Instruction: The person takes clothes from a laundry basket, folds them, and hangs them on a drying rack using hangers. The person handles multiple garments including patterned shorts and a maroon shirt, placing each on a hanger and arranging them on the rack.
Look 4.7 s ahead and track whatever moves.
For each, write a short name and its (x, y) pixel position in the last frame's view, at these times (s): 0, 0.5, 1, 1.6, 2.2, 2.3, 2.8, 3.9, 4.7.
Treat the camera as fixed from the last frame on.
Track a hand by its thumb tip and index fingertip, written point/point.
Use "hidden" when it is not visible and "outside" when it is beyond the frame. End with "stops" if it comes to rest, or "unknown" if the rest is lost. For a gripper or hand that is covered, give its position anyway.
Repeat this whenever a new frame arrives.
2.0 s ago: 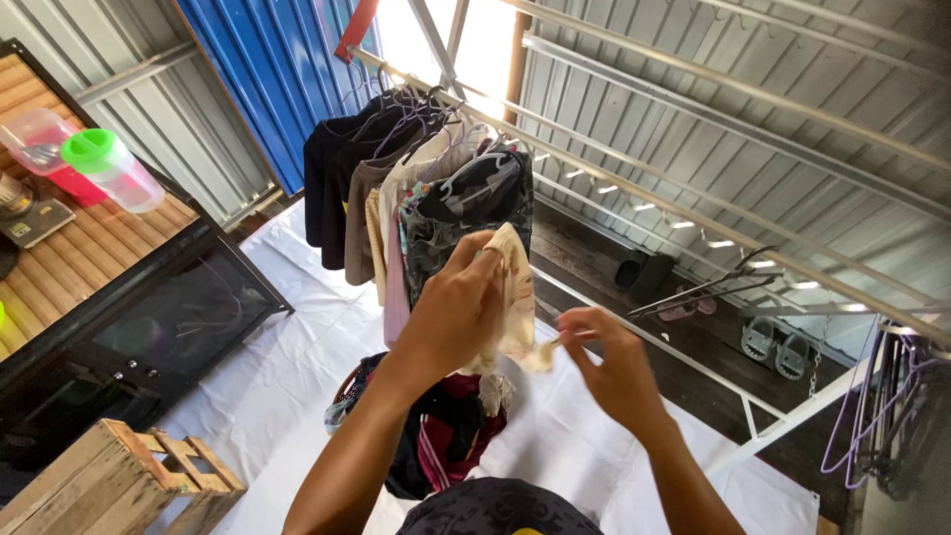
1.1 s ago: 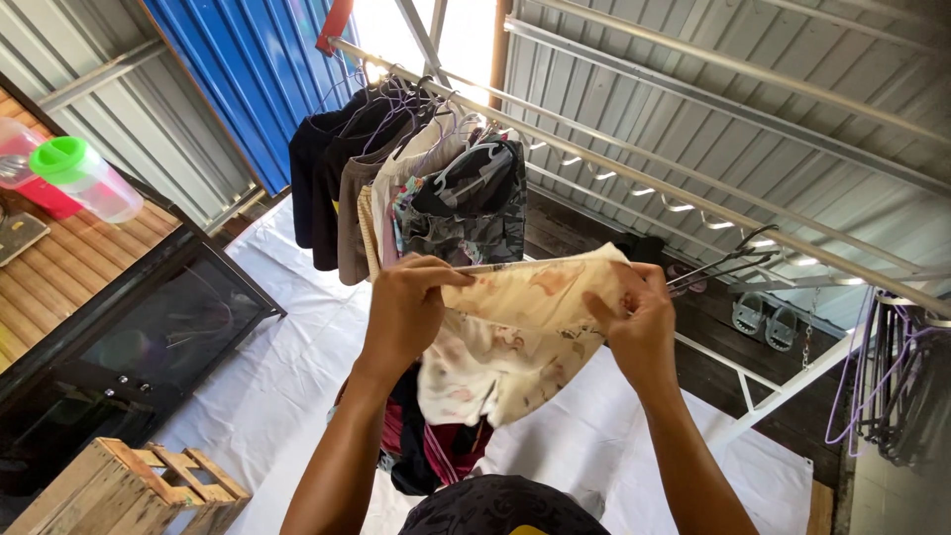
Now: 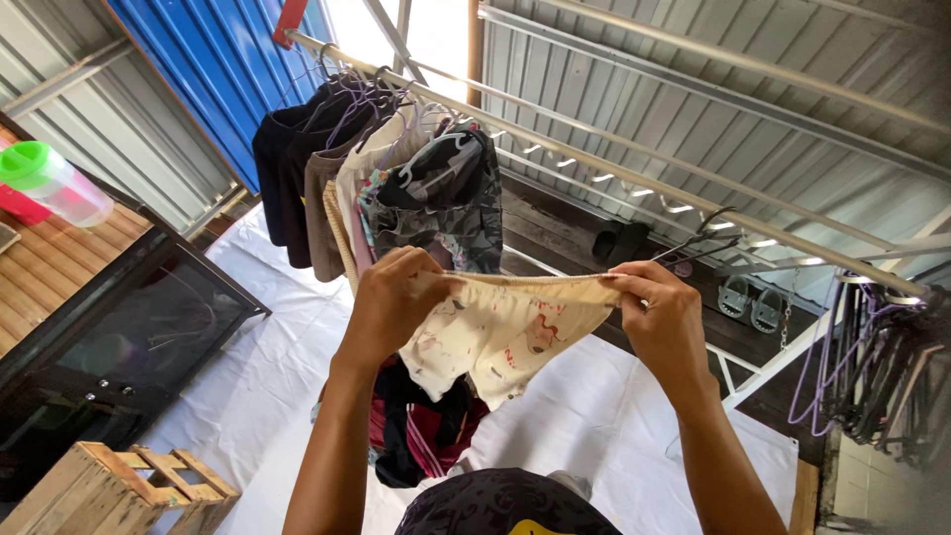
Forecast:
cream cartoon-print pants: (502, 327) (584, 332) (675, 321) (740, 353) (767, 345) (768, 346) (689, 326) (542, 316) (520, 325)
black plastic hanger: (695, 245) (695, 245) (695, 245) (695, 245) (672, 229) (665, 238) (595, 231) (487, 285) (504, 257)
left hand: (453, 288)/(444, 281) (521, 287)/(504, 280) (599, 291)/(600, 279) (658, 269)/(656, 241) (665, 240)/(663, 226) (660, 240)/(650, 228) (577, 251)/(583, 240) (471, 300)/(476, 298) (505, 271)/(511, 263)
right hand: (619, 293)/(597, 289) (690, 301)/(676, 301) (785, 316)/(763, 285) (798, 325)/(776, 306) (820, 331)/(793, 308) (818, 328)/(793, 305) (743, 307)/(712, 275) (668, 247)/(629, 237) (602, 272)/(599, 241)

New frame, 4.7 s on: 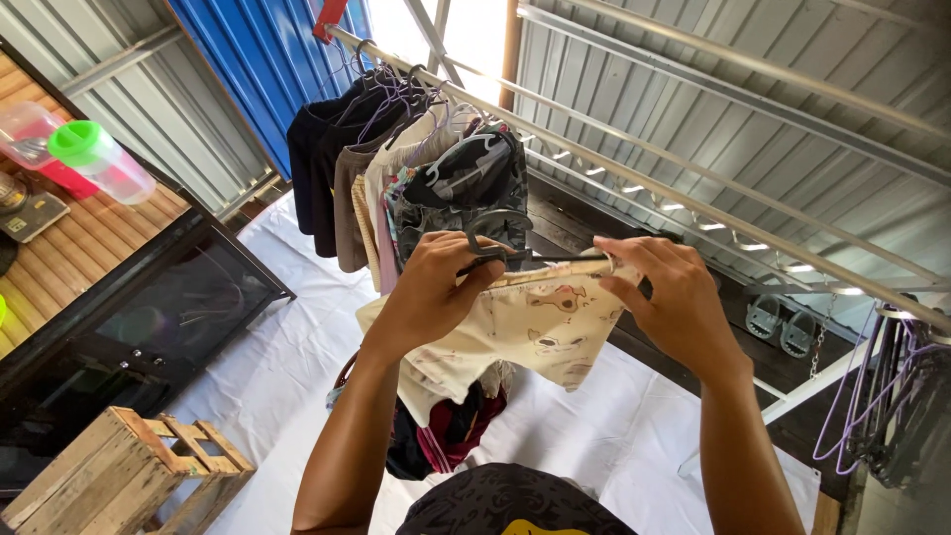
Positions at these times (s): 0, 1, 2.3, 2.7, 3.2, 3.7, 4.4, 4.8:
cream cartoon-print pants: (513, 324) (500, 337) (480, 296) (470, 259) (466, 246) (493, 209) (502, 209) (504, 216)
black plastic hanger: (502, 256) (494, 238) (457, 210) (441, 159) (449, 155) (462, 129) (472, 137) (476, 150)
left hand: (501, 269)/(508, 262) (405, 300)/(405, 284) (361, 274)/(361, 268) (347, 230)/(352, 231) (388, 218)/(386, 229) (433, 178)/(428, 183) (440, 180)/(436, 189) (442, 214)/(433, 218)
right hand: (599, 277)/(599, 247) (604, 265)/(599, 268) (609, 216)/(584, 200) (479, 320)/(492, 291) (506, 276)/(503, 263) (549, 230)/(554, 215) (571, 217)/(572, 220) (567, 220)/(572, 223)

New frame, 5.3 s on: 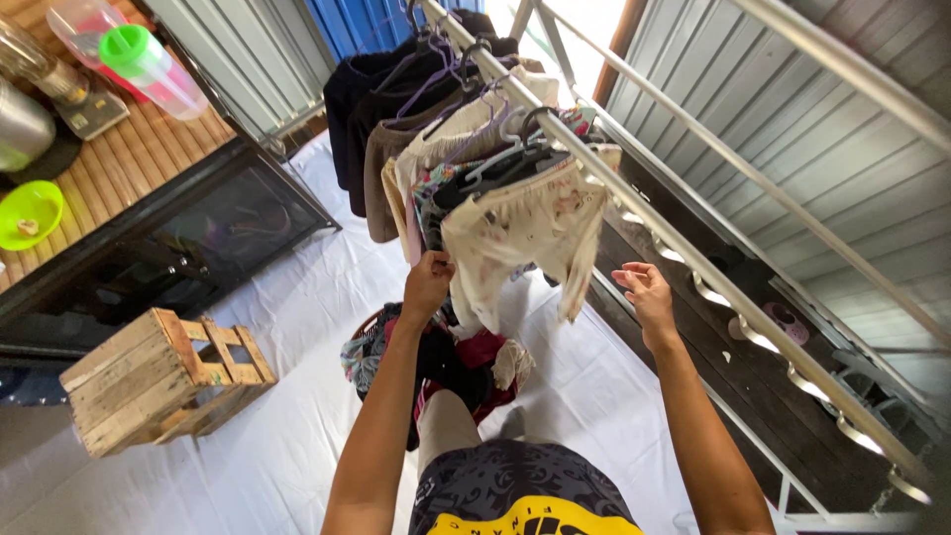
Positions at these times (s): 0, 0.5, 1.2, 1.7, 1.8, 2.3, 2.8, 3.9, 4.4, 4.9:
maroon striped garment: (478, 364) (478, 364) (478, 364) (478, 364) (478, 364) (507, 353) (492, 356) (376, 365) (385, 352) (387, 446)
pale pink pants with yellow print: (511, 364) (511, 364) (511, 364) (511, 364) (511, 364) (540, 348) (490, 342) (439, 373) (386, 390) (368, 388)
left hand: (454, 266)/(449, 262) (400, 370)/(402, 366) (398, 418)/(398, 411) (430, 407)/(426, 397) (432, 403)/(425, 390) (448, 406)/(430, 381) (469, 414)/(454, 375) (358, 411)/(357, 397) (394, 425)/(379, 398) (395, 438)/(405, 419)
right hand: (626, 272)/(626, 267) (601, 337)/(599, 331) (508, 380)/(510, 372) (508, 374)/(527, 379) (509, 364)/(537, 372) (522, 362)/(531, 358) (514, 406)/(503, 401) (455, 377)/(456, 374) (417, 411)/(398, 390) (368, 422)/(379, 372)

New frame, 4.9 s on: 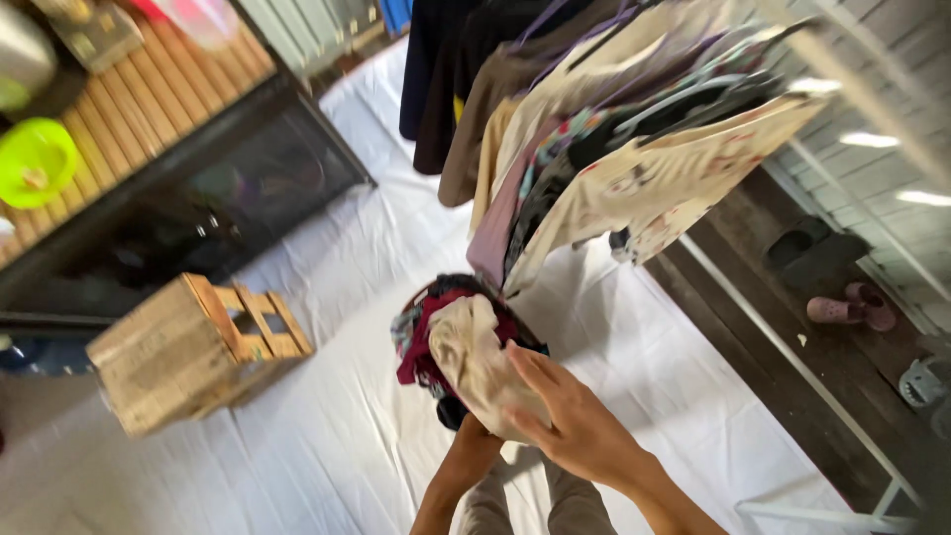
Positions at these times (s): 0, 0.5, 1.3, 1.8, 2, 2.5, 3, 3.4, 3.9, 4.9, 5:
pale pink pants with yellow print: (478, 364) outside outside outside outside hidden hidden outside outside outside outside
left hand: (506, 423)/(514, 400) (488, 421)/(529, 391) outside/(502, 530) (447, 449)/(451, 433) (534, 477)/(543, 464) outside outside outside outside outside outside
right hand: (509, 413)/(509, 349) (596, 501)/(574, 452) (626, 483)/(605, 444) outside outside/(677, 515) outside outside outside outside outside outside

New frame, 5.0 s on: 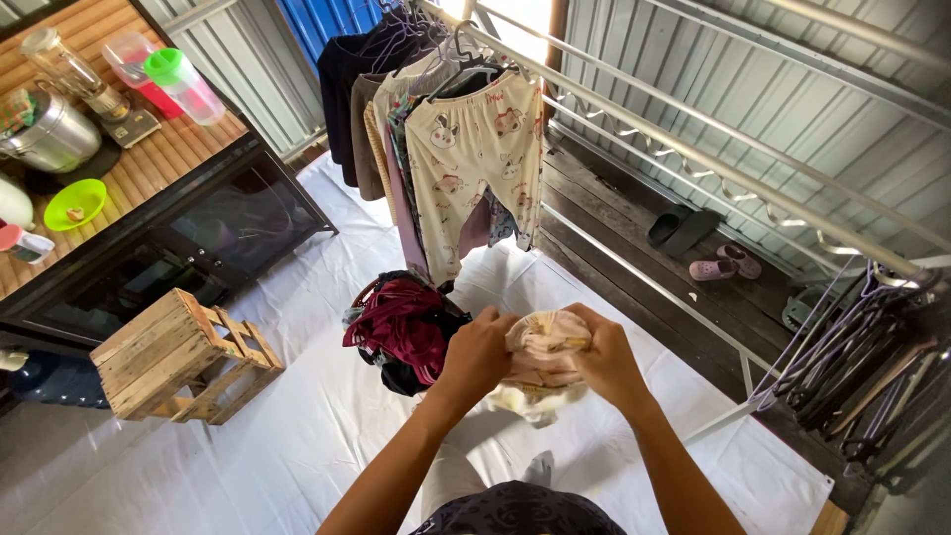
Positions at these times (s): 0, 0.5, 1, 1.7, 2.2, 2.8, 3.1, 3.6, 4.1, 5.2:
pale pink pants with yellow print: (544, 357) (549, 352) (573, 353) (561, 337) (555, 332) (535, 317) (508, 269) (443, 231) (409, 219) (360, 162)
left hand: (506, 356)/(517, 325) (531, 357)/(528, 329) (550, 347)/(542, 325) (537, 320)/(538, 300) (543, 317)/(540, 292) (528, 295)/(524, 272) (505, 275)/(495, 250) (449, 231)/(436, 212) (413, 216)/(409, 174) (191, 130)/(189, 129)
right hand: (565, 348)/(546, 324) (574, 338)/(554, 322) (586, 344)/(572, 322) (563, 338)/(570, 308) (551, 342)/(558, 319) (542, 312)/(542, 276) (517, 252)/(506, 230) (440, 222)/(438, 202) (416, 196)/(408, 200) (502, 142)/(514, 146)

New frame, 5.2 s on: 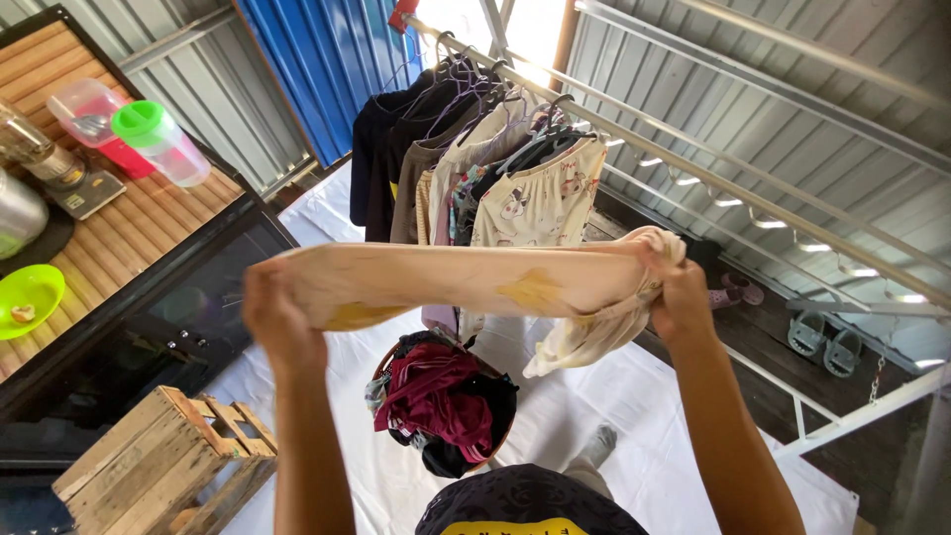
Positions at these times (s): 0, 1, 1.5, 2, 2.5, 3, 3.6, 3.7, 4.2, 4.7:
pale pink pants with yellow print: (498, 285) (536, 270) (572, 244) (540, 287) (486, 285) (477, 280) (526, 295) (528, 307) (579, 338) (587, 300)
left hand: (288, 267)/(288, 269) (306, 328)/(318, 329) (558, 280)/(548, 256) (525, 234)/(534, 241) (509, 275)/(503, 244) (422, 293)/(377, 235) (334, 301)/(337, 288) (361, 303)/(361, 287) (579, 339)/(576, 245) (563, 268)/(576, 256)
right hand: (646, 246)/(650, 246) (617, 207)/(609, 166) (603, 240)/(580, 180) (582, 258)/(575, 262) (513, 292)/(508, 291) (579, 249)/(552, 240) (713, 236)/(690, 219) (694, 243)/(676, 222) (580, 299)/(574, 309) (637, 277)/(626, 268)

